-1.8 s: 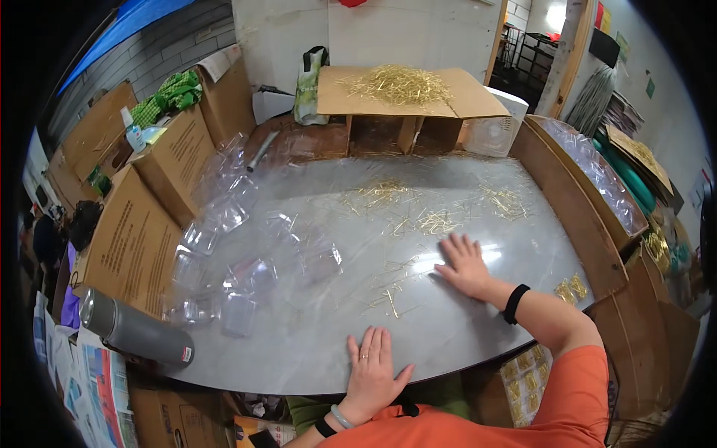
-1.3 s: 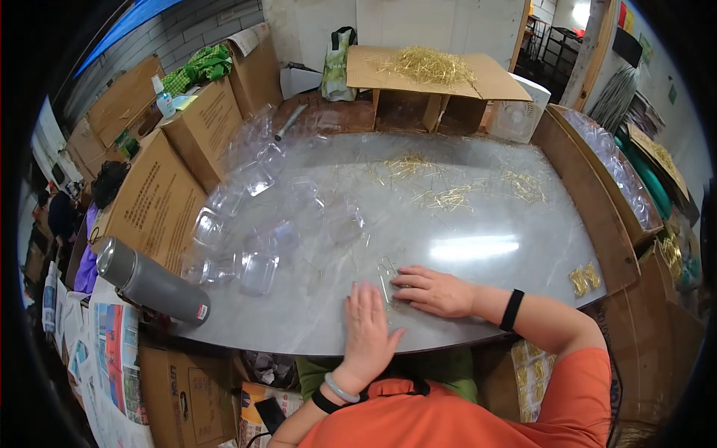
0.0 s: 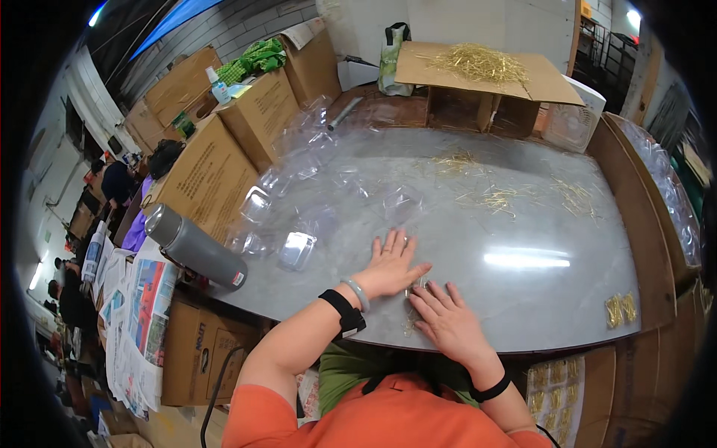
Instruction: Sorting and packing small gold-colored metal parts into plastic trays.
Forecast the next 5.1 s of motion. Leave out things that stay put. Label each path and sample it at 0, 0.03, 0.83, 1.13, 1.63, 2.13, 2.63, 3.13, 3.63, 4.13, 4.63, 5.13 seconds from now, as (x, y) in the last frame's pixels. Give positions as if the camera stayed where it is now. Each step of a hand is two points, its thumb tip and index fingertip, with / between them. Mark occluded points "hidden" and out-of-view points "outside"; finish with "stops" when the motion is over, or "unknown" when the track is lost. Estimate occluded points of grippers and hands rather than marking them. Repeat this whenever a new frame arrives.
bunch of gold metal pins: (413, 305) (415, 306) (435, 310) (441, 307) (437, 310) (435, 309) (429, 312) (417, 318) (431, 311) (425, 314) (403, 313) (418, 319)
left hand: (424, 267)/(409, 239) (426, 269)/(416, 241) (429, 337)/(426, 287) (439, 332)/(431, 288) (439, 333)/(429, 286) (438, 331)/(423, 281) (415, 341)/(416, 275) (420, 331)/(426, 292) (423, 327)/(429, 294) (420, 325)/(426, 287) (393, 331)/(395, 269) (408, 328)/(414, 287)
right hand: (417, 324)/(415, 297) (417, 324)/(414, 297) (462, 303)/(470, 273) (471, 326)/(477, 268) (447, 316)/(435, 282) (452, 276)/(438, 264) (435, 336)/(459, 292) (432, 327)/(423, 310) (439, 321)/(444, 281) (428, 327)/(432, 290) (409, 329)/(411, 301) (432, 333)/(440, 307)

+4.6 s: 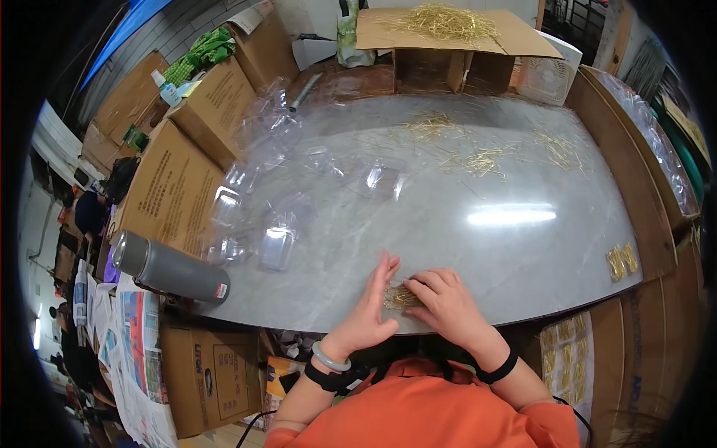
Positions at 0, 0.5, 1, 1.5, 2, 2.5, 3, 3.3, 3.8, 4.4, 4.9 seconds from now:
bunch of gold metal pins: (401, 297) (419, 300) (426, 296) (412, 301) (401, 301) (440, 280) (439, 280) (449, 274) (460, 275) stops
clear plastic tray: (384, 180) (384, 180) (384, 180) (384, 180) (384, 180) (384, 180) (375, 190) (347, 247) (378, 283) (379, 295) (379, 293)
left hand: (395, 318)/(385, 251) (409, 311)/(408, 268) (416, 314)/(418, 283) (406, 310)/(403, 270) (388, 321)/(379, 302) (379, 224)/(375, 233) (359, 198)/(357, 208) (337, 252)/(332, 263) (356, 272)/(360, 284) (367, 309)/(363, 284) (364, 303)/(370, 284)
right hand: (411, 313)/(408, 283) (436, 312)/(440, 284) (453, 303)/(447, 284) (418, 314)/(413, 279) (423, 310)/(415, 289) (458, 289)/(453, 271) (455, 287)/(451, 273) (463, 284)/(464, 265) (393, 304)/(388, 293) (393, 303)/(393, 303) (389, 313)/(387, 308)

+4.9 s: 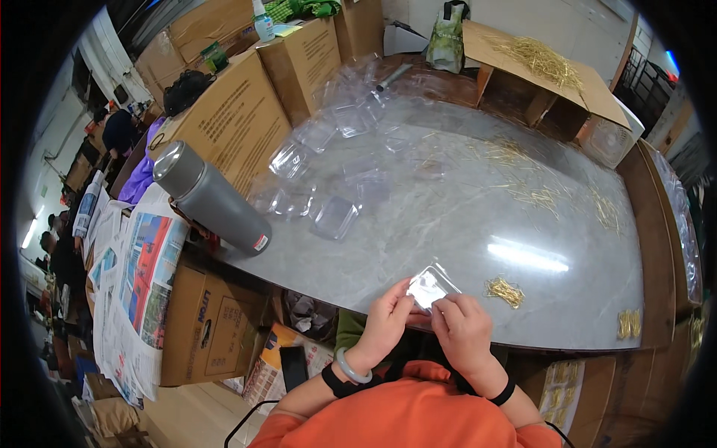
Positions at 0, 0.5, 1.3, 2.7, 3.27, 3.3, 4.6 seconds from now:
bunch of gold metal pins: (504, 292) (504, 292) (504, 292) (461, 324) (453, 316) (455, 312) (473, 311)
clear plastic tray: (431, 289) (411, 289) (431, 298) hidden (457, 312) (459, 309) (475, 312)
clear plastic tray: (432, 287) (472, 254) stops
left hand: (411, 296)/(419, 279) (392, 297)/(395, 275) (386, 302)/(391, 311) (436, 355)/(443, 338) (446, 331)/(452, 297) (450, 321)/(455, 288) (454, 323)/(464, 298)
right hand: (436, 311)/(438, 305) (429, 310)/(434, 293) (423, 326)/(420, 316) (473, 344)/(470, 320) (464, 334)/(461, 317) (465, 325)/(462, 308) (491, 314)/(494, 298)

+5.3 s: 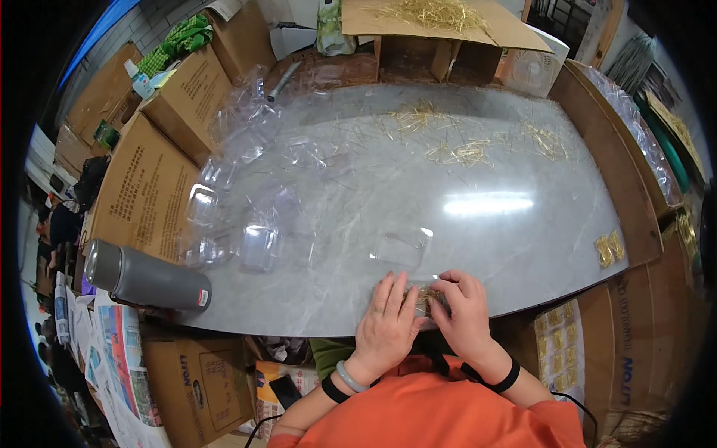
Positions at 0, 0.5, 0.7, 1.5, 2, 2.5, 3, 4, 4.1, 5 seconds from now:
bunch of gold metal pins: (423, 299) (402, 284) (400, 287) (358, 274) (344, 280) stops
clear plastic tray: (423, 298) (402, 284) (401, 286) (356, 275) (343, 280) stops
bunch of gold metal pins: (467, 153) (460, 154) (450, 161) (454, 259) (446, 271) (441, 272) (442, 278) (438, 292) (438, 293) (446, 292)
left hand: (418, 319)/(413, 288) (398, 305)/(389, 278) (397, 306)/(388, 280) (361, 292)/(340, 270) (447, 319)/(424, 271) (442, 303)/(441, 270) (451, 307)/(438, 261) (430, 317)/(428, 279) (432, 315)/(433, 279) (442, 309)/(445, 272)
right hand: (432, 304)/(434, 284) (461, 160)/(465, 129) (460, 131)/(471, 116) (468, 271)/(466, 227) (466, 284)/(476, 252) (449, 300)/(454, 250) (470, 294)/(475, 272) (473, 299)/(470, 284) (464, 297)/(459, 285) (471, 303)/(467, 292)

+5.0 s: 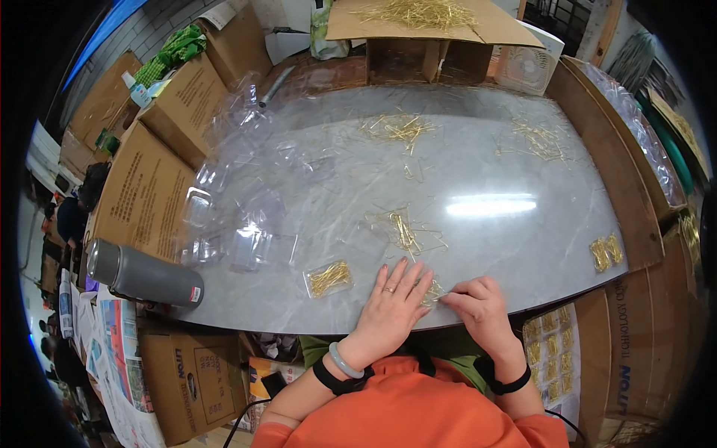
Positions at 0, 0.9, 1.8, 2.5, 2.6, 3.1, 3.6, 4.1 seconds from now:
bunch of gold metal pins: (431, 293) (419, 295) (414, 300) (392, 301) (389, 301) (393, 303) (410, 300) (413, 299)
left hand: (424, 310)/(427, 273) (415, 317)/(417, 269) (407, 313)/(411, 283) (373, 322)/(370, 298) (372, 317)/(372, 297) (367, 308)/(384, 284) (401, 319)/(400, 286) (403, 310)/(401, 280)
right hand: (454, 306)/(449, 294) (424, 313)/(423, 269) (429, 293)/(419, 276) (414, 318)/(408, 295) (412, 316)/(404, 295) (414, 312)/(407, 297) (422, 312)/(424, 284) (426, 258)/(454, 228)

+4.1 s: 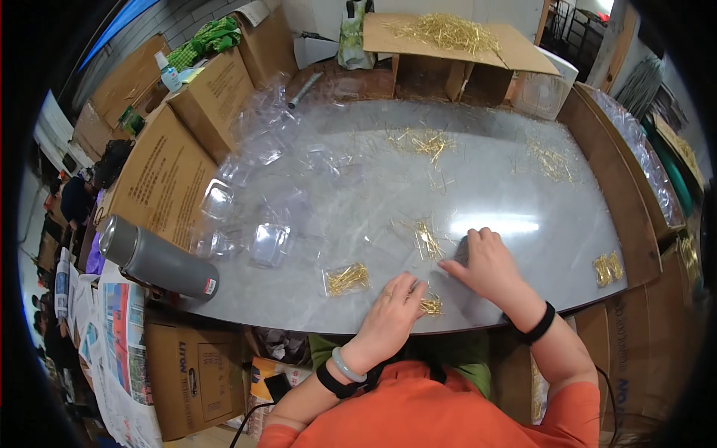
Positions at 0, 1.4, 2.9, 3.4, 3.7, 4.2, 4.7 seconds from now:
bunch of gold metal pins: (430, 305) (424, 305) (444, 294) (448, 296) (446, 303) stops
small cluster of gold metal pins: (427, 240) (451, 270) hidden hidden hidden hidden hidden
left hand: (420, 315)/(420, 285) (421, 313)/(411, 263) (432, 310)/(436, 277) (435, 313)/(439, 277) (430, 314)/(440, 284) (433, 315)/(439, 285) (433, 314)/(433, 281)
right hand: (444, 266)/(470, 240) (437, 251)/(415, 241) (462, 263)/(454, 258) (477, 306)/(476, 296) (461, 281)/(451, 273) (451, 271)/(436, 264) (477, 306)/(479, 279)

